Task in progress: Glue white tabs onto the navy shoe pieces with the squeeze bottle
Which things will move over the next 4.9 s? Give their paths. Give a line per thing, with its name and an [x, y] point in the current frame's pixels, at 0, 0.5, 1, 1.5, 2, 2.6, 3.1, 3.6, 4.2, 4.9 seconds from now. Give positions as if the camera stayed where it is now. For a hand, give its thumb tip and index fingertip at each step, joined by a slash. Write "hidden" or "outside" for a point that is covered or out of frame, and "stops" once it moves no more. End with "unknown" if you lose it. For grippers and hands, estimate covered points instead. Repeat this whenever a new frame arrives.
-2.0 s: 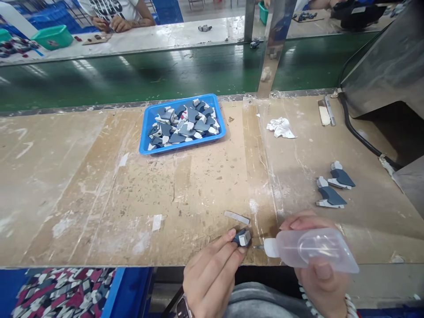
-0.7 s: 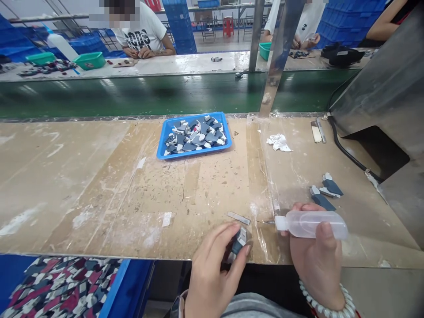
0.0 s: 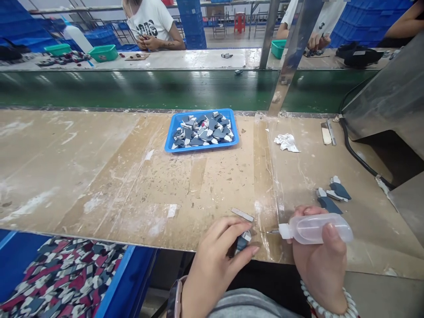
translucent squeeze glue bottle: [317, 229] [320, 229] [318, 217] [305, 219] stops
navy shoe piece with white ends: [242, 242] [241, 238] [240, 237] [239, 257] outside [284, 312] [279, 314] [275, 305] [277, 308] [277, 301]
left hand: [254, 244]/[252, 230] [255, 235]/[245, 236] [247, 237]/[251, 230] [250, 255]/[252, 233] unknown
right hand: [321, 220]/[307, 216] [328, 220]/[311, 216] [312, 219]/[315, 210] [291, 226]/[321, 209] unknown

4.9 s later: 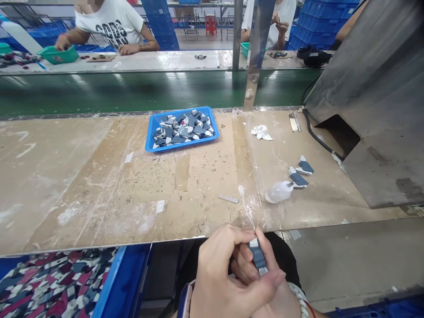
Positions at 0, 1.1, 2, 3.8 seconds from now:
navy shoe piece with white ends: [258, 256] [257, 253] [249, 256] [263, 284]
left hand: [280, 271]/[256, 245] [265, 271]/[255, 243] [233, 260]/[231, 248] [261, 302]/[254, 284]
right hand: [259, 229]/[249, 265] [258, 227]/[244, 255] [248, 281]/[243, 249] [275, 306]/[275, 234]

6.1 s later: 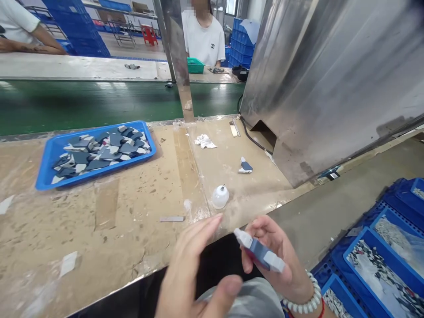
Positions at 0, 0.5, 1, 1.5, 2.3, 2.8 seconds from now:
translucent squeeze glue bottle: [221, 197] [221, 197] [221, 197] [220, 202] [226, 206] hidden
navy shoe piece with white ends: [260, 251] [219, 286] [180, 271] [165, 239] [157, 255] [159, 253]
right hand: [292, 290]/[255, 229] [250, 304]/[224, 264] [214, 267]/[201, 253] [213, 216]/[221, 195] [235, 202]/[230, 206] unknown

